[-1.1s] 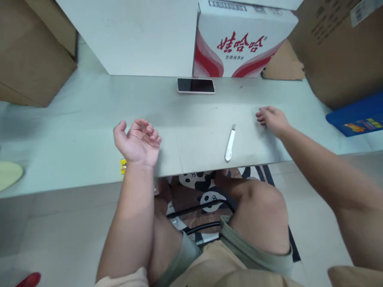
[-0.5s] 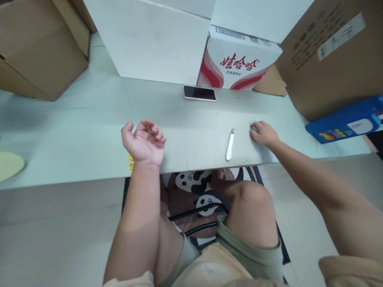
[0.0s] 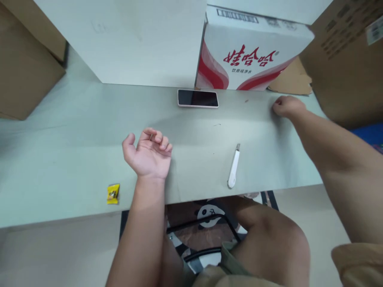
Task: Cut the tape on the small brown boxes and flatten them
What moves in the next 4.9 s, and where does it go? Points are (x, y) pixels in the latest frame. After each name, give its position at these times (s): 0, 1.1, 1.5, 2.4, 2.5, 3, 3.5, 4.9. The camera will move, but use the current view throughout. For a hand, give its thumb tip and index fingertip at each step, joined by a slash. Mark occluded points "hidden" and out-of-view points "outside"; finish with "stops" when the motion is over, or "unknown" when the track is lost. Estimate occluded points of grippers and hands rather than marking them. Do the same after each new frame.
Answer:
small brown cardboard box: (25, 70) (25, 70) (25, 70) (122, 90) (154, 109) (222, 167) (202, 153) (201, 115)
left hand: (130, 133)/(150, 136) (64, 157)/(81, 162) outside (10, 194)/(19, 204) (36, 188)/(49, 196) (82, 203)/(131, 164) (126, 206)/(169, 172) (150, 154)/(157, 150)
right hand: (274, 106)/(274, 105) (199, 113)/(195, 113) (31, 105)/outside (76, 107)/(88, 100) (105, 133)/(128, 116) (273, 268)/(246, 216) (253, 186)/(247, 163) (236, 205)/(232, 171)

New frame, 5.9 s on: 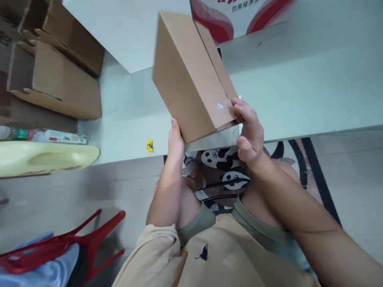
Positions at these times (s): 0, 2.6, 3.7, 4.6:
small brown cardboard box: (193, 78) (193, 100) (191, 98) (172, 102)
white utility knife: hidden (231, 151) (266, 101) (242, 102)
left hand: (172, 117)/(187, 118) (194, 142)/(198, 120) (192, 139)/(198, 119) (129, 132)/(148, 113)
right hand: (240, 145)/(231, 107) (222, 149)/(209, 144) (232, 127)/(254, 94) (218, 133)/(212, 120)

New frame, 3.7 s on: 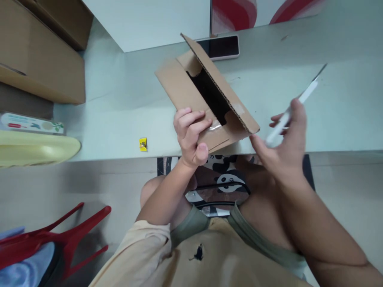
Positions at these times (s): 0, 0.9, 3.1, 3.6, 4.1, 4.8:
small brown cardboard box: (206, 96) (182, 96) (199, 143) (200, 178) (191, 100) (238, 110)
white utility knife: (293, 110) (255, 111) stops
left hand: (203, 150)/(210, 123) (118, 130)/(146, 107) unknown
right hand: (247, 135)/(280, 100) (227, 139)/(221, 123) (278, 116)/(266, 109) (248, 132)/(247, 130) (272, 109)/(247, 104) (292, 136)/(277, 133)

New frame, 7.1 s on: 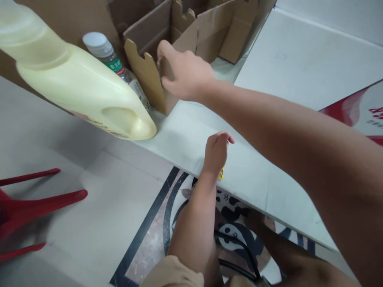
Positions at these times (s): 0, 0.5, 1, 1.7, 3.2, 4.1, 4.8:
small brown cardboard box: (168, 52) (268, 110) hidden hidden outside outside hidden
left hand: (227, 135)/(230, 145) (210, 130)/(217, 141) (309, 156)/(303, 139) (349, 193)/(312, 160) (318, 190)/(297, 162) (323, 185)/(300, 164) (371, 217)/(350, 182)
right hand: (164, 71)/(164, 57) (335, 113)/(304, 117) unknown

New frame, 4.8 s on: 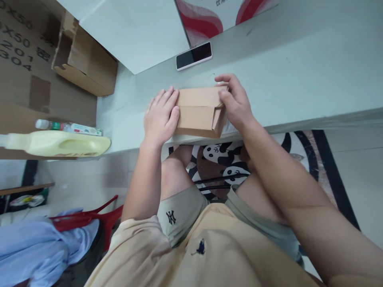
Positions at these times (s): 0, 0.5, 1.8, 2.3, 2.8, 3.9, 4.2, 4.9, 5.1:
small brown cardboard box: (194, 110) (195, 112) (192, 111) (192, 110) (188, 105) (167, 76) (182, 89) (184, 109) (187, 110)
left hand: (182, 108)/(180, 91) (183, 113)/(179, 91) (189, 123)/(187, 101) (193, 133)/(187, 104) (179, 131)/(173, 102) (139, 101)/(154, 90) unknown
right hand: (218, 88)/(213, 83) (223, 86)/(211, 90) (219, 83)/(214, 94) (226, 83)/(215, 83) (225, 80)/(218, 89) (201, 104)/(187, 83) (204, 99)/(191, 92) (198, 106)/(188, 104) (218, 95)/(211, 88)

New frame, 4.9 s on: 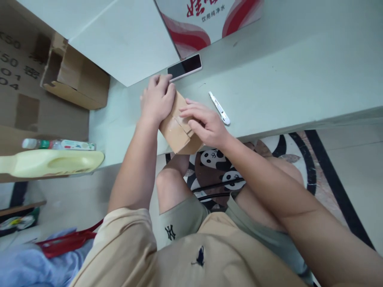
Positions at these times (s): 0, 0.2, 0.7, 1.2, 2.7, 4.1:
small brown cardboard box: (177, 121) (181, 120) (182, 119) (182, 117) (183, 115) (167, 126)
white utility knife: (220, 109) (220, 109) (211, 111) (223, 94) (211, 147) (226, 111)
left hand: (170, 84)/(168, 74) (175, 81)/(171, 77) (173, 85)/(171, 77) (172, 85)/(165, 77) (170, 85)/(164, 75) (121, 123)/(138, 122)
right hand: (191, 119)/(180, 117) (210, 106)/(202, 99) (215, 119)/(215, 104) (214, 92)/(212, 86) (193, 133)/(194, 141) (211, 136)/(209, 140)

